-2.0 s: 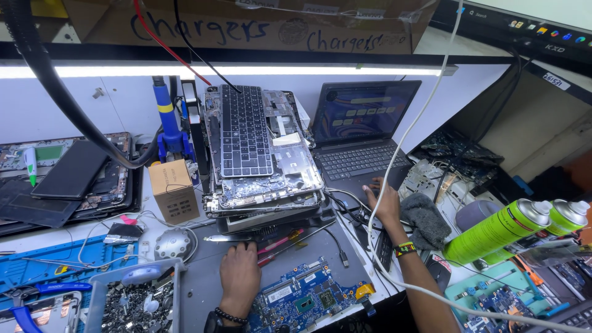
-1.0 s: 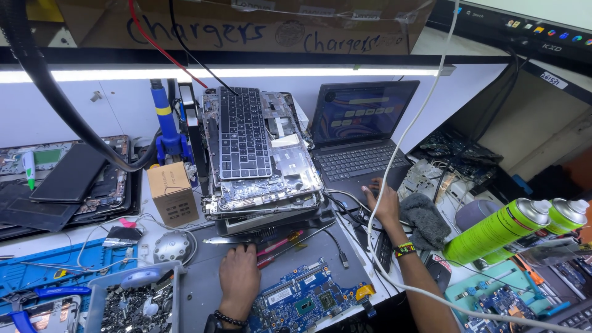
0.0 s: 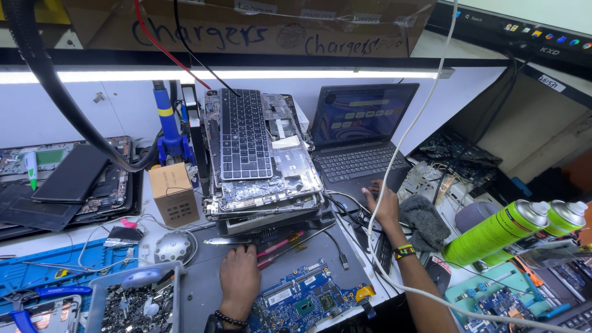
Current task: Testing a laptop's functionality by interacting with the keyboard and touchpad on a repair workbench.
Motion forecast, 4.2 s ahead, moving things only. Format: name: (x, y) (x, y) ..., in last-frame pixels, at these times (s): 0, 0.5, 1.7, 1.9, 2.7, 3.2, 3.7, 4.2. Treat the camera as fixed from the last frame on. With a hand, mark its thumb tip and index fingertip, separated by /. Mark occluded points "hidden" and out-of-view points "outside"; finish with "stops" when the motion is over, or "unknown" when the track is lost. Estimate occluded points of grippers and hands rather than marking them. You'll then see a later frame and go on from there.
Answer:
right hand: (363, 188)/(371, 183) (363, 188)/(371, 183) (364, 187)/(372, 182) (375, 178)/(377, 178) (383, 184)/(389, 172) stops

